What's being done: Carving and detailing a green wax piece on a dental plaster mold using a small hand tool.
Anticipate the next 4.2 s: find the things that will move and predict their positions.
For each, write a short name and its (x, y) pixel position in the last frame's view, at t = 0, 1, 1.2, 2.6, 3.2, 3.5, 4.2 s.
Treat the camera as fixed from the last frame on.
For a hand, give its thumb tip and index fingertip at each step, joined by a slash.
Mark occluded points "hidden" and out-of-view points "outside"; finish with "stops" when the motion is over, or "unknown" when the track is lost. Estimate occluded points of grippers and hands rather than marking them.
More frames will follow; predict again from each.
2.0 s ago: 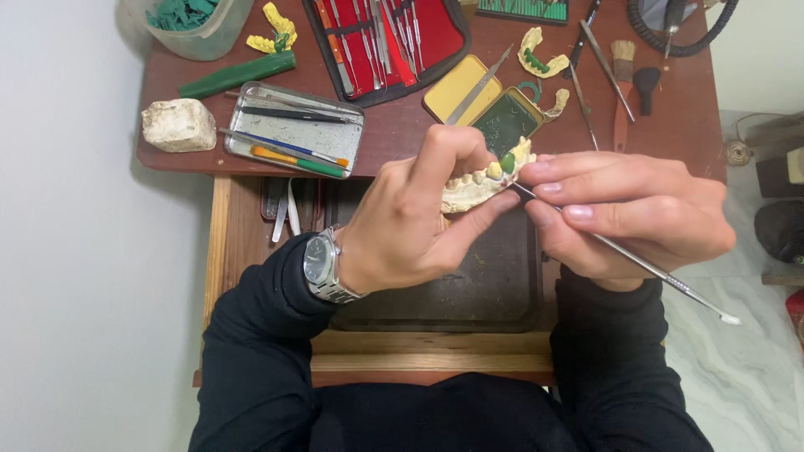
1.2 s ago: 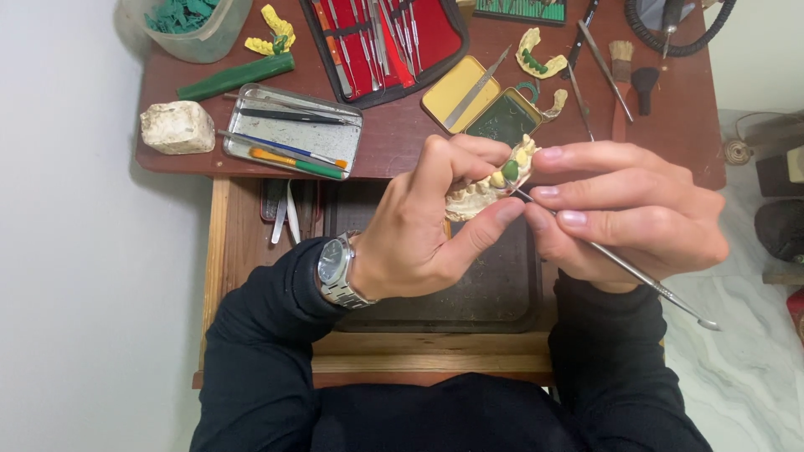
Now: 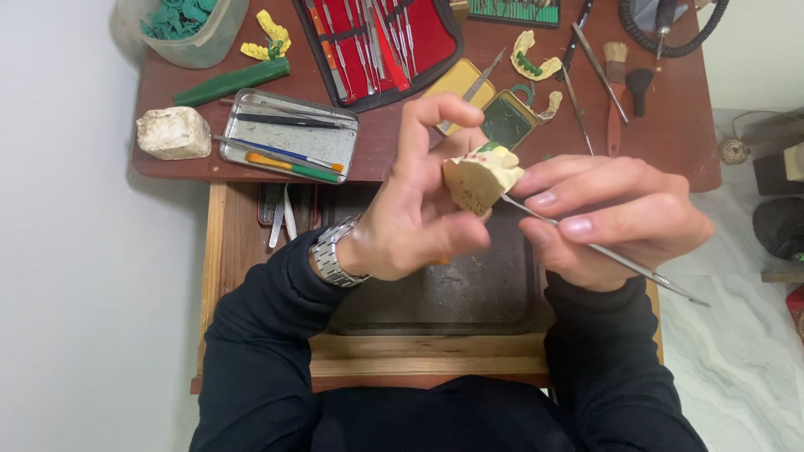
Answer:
cream plaster dental mold with green wax tooth: (481, 177) (485, 216) (488, 220) (511, 251) (509, 268) (499, 275) (508, 288)
double-ended metal wax carver: (603, 250) (656, 227) (655, 230) (650, 233) (658, 239) (664, 245) (661, 252)
left hand: (455, 184)/(473, 103) (476, 204)/(506, 149) (479, 214)/(505, 156) (482, 267)/(482, 187) (485, 236)/(488, 199) (483, 221)/(497, 201) (478, 267)/(485, 218)
right hand: (529, 231)/(582, 223) (555, 212)/(602, 201) (553, 217)/(595, 209) (558, 231)/(601, 218) (573, 237)/(613, 226) (574, 248)/(616, 239) (572, 254)/(613, 242)

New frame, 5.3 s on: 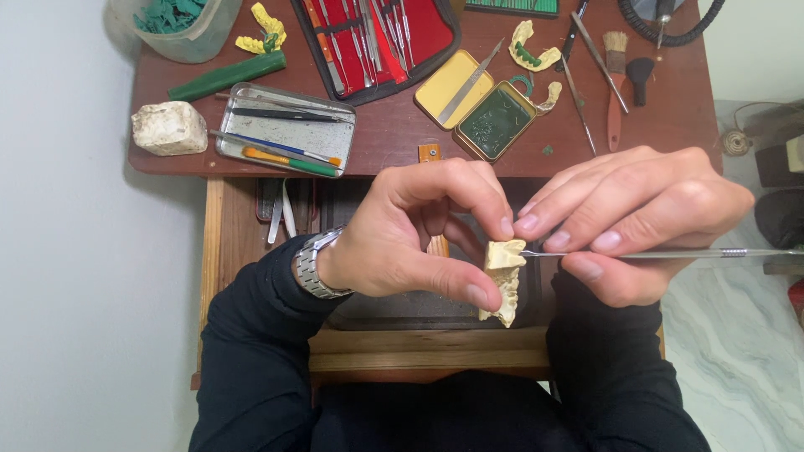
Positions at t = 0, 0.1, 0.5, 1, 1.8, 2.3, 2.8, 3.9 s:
cream plaster dental mold with green wax tooth: (504, 279) (505, 279) (489, 271) (500, 261) (509, 245) (501, 253) (490, 264) (478, 247)
double-ended metal wax carver: (663, 254) (664, 253) (663, 248) (663, 251) (640, 269) (653, 271) (664, 262) (656, 268)
left hand: (487, 304)/(497, 231) (489, 301)/(494, 230) (481, 222)/(493, 197) (490, 244)/(491, 195) (485, 249)/(477, 190) (478, 227)/(484, 182) (474, 215)/(491, 193) (486, 216)/(498, 194)
right hand: (568, 254)/(613, 249) (570, 256)/(617, 247) (571, 255)/(617, 239) (559, 249)/(604, 240) (535, 240)/(593, 241) (567, 253)/(601, 245) (584, 252)/(621, 239) (546, 250)/(588, 257)

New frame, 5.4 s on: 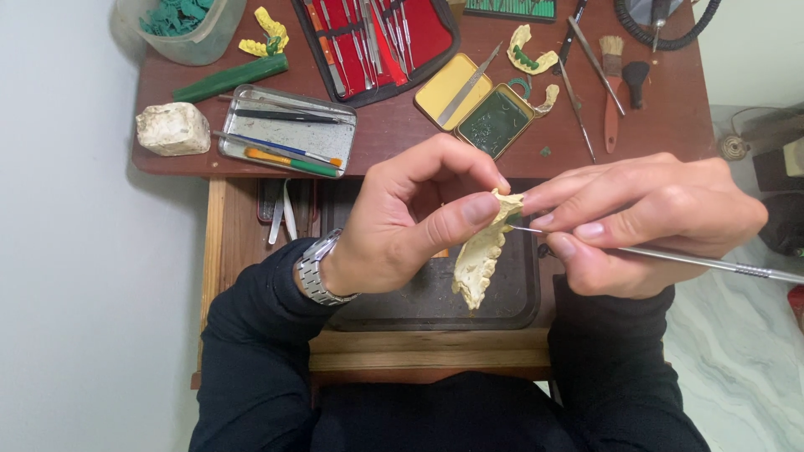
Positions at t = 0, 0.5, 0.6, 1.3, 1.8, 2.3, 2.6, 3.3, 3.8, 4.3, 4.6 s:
cream plaster dental mold with green wax tooth: (484, 249) (489, 248) (492, 248) (444, 203) (464, 211) (490, 195) (472, 211) (481, 191) (486, 192) (490, 202) (509, 197)
double-ended metal wax carver: (660, 255) (664, 255) (666, 254) (631, 259) (642, 264) (655, 259) (641, 253) (638, 262) (664, 235) (661, 258) (651, 284)
left hand: (489, 214)/(498, 190) (481, 208)/(494, 184) (484, 207)/(496, 183) (436, 152)/(462, 120) (479, 194)/(491, 159) (487, 218)/(509, 113) (521, 272)/(523, 152) (503, 191)/(496, 165) (503, 201)/(501, 168) (508, 215)/(500, 187) (503, 213)/(505, 202)
right hand: (555, 247)/(594, 246) (563, 240)/(607, 237) (572, 244)/(616, 234) (520, 231)/(573, 220) (526, 243)/(563, 238) (535, 227)/(579, 234) (525, 217)/(564, 227) (523, 206)/(561, 217) (529, 208)/(574, 212) (531, 227)/(574, 233) (522, 229)/(562, 247)

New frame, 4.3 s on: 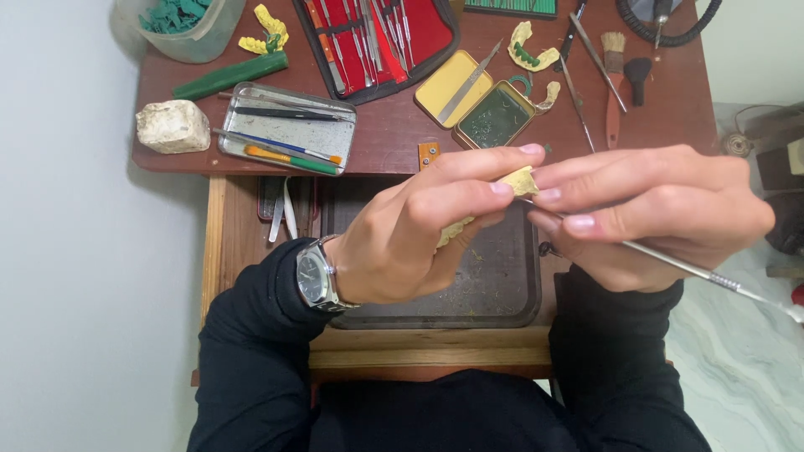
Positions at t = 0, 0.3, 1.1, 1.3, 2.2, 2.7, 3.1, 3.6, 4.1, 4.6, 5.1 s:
cream plaster dental mold with green wax tooth: (490, 201) (508, 196) (514, 209) (517, 212) (474, 190) (478, 200) (478, 210) (479, 204) (478, 202) (485, 191) (488, 183)
double-ended metal wax carver: (662, 257) (652, 284) (670, 265) (675, 260) (651, 253) (628, 273) (608, 287) (613, 287) (615, 264) (609, 254) (623, 262)
left hand: (508, 215)/(500, 186) (503, 212)/(505, 201) (496, 232)/(508, 215) (492, 235)/(516, 219) (503, 233)/(494, 143) (502, 235)/(498, 154) (503, 240)/(491, 173) (508, 237)/(486, 173) (508, 231)/(487, 170) (502, 235)/(512, 124) (499, 211)/(526, 121)
right hand: (531, 226)/(574, 233) (521, 228)/(563, 247) (548, 244)/(575, 243) (548, 244)/(580, 250) (537, 243)/(590, 232) (519, 258)/(578, 258) (507, 253)/(552, 267) (508, 248)/(549, 265) (502, 243)/(555, 251) (529, 237)/(590, 234) (516, 235)/(560, 239)

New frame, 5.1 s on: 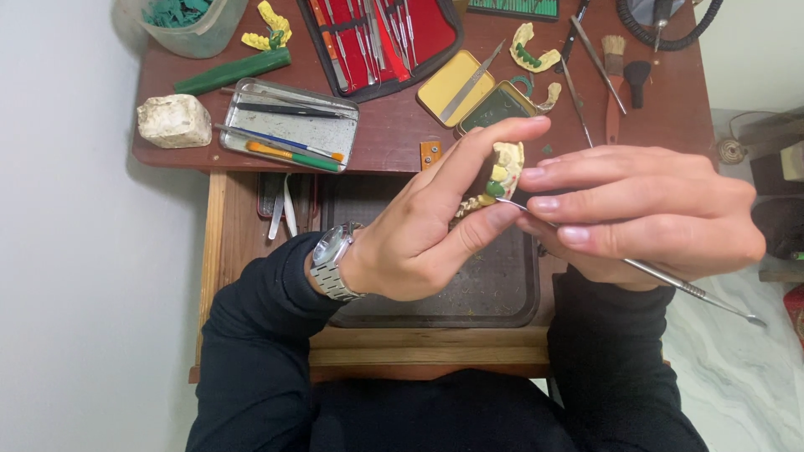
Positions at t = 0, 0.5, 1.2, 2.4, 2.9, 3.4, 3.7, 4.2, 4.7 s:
cream plaster dental mold with green wax tooth: (495, 181) (499, 185) (491, 186) (496, 198) (492, 199) (486, 190) stops
double-ended metal wax carver: (629, 261) (629, 276) (606, 263) (619, 282) (618, 284) (594, 278) (591, 273) (588, 272) (604, 266)
left hand: (506, 209)/(535, 119) (505, 212)/(536, 140) (498, 213)/(532, 136) (507, 231)/(540, 143) (507, 232)/(534, 146) (504, 222)/(532, 137) (504, 222)/(531, 136) (499, 224)/(537, 141) (503, 233)/(527, 128)
right hand: (522, 233)/(566, 238) (528, 239)/(557, 249) (526, 246)/(562, 241) (551, 254)/(593, 265) (542, 271)/(564, 279) (515, 250)/(544, 268) (519, 249)/(546, 264) (523, 255)/(546, 269) (525, 248)/(574, 258)

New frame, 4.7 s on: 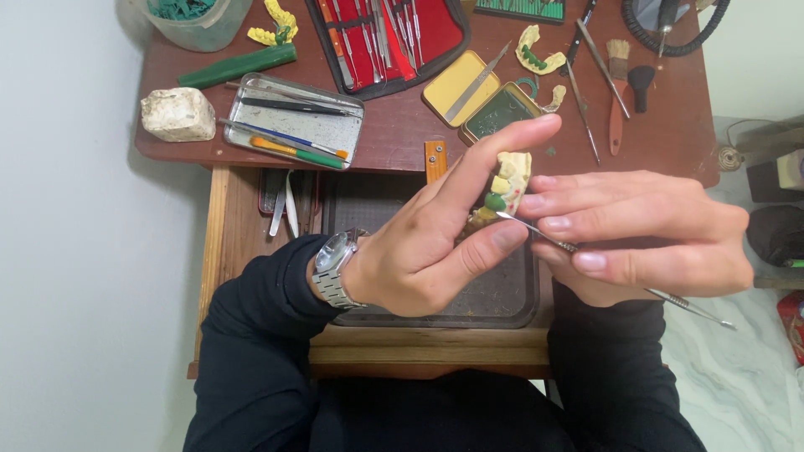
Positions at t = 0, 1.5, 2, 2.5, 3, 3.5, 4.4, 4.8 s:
cream plaster dental mold with green wax tooth: (501, 191) (500, 181) (498, 180) (500, 184) (506, 196) (506, 198) (519, 200) (501, 227)
double-ended metal wax carver: (614, 270) (603, 275) (593, 273) (607, 273) (617, 283) (618, 284) (670, 269) (660, 258)
left hand: (514, 234)/(542, 129) (521, 214)/(532, 118) (517, 208)/(529, 121) (511, 216)/(538, 119) (521, 231)/(551, 146) (518, 229)/(550, 158) (532, 236)/(551, 189) (536, 263)/(506, 210)
right hand: (534, 250)/(584, 261) (539, 262)/(557, 263) (536, 264)/(547, 261) (541, 273)/(552, 263) (526, 252)/(565, 267) (537, 261)/(561, 272) (645, 287)/(650, 273) (581, 264)/(626, 246)

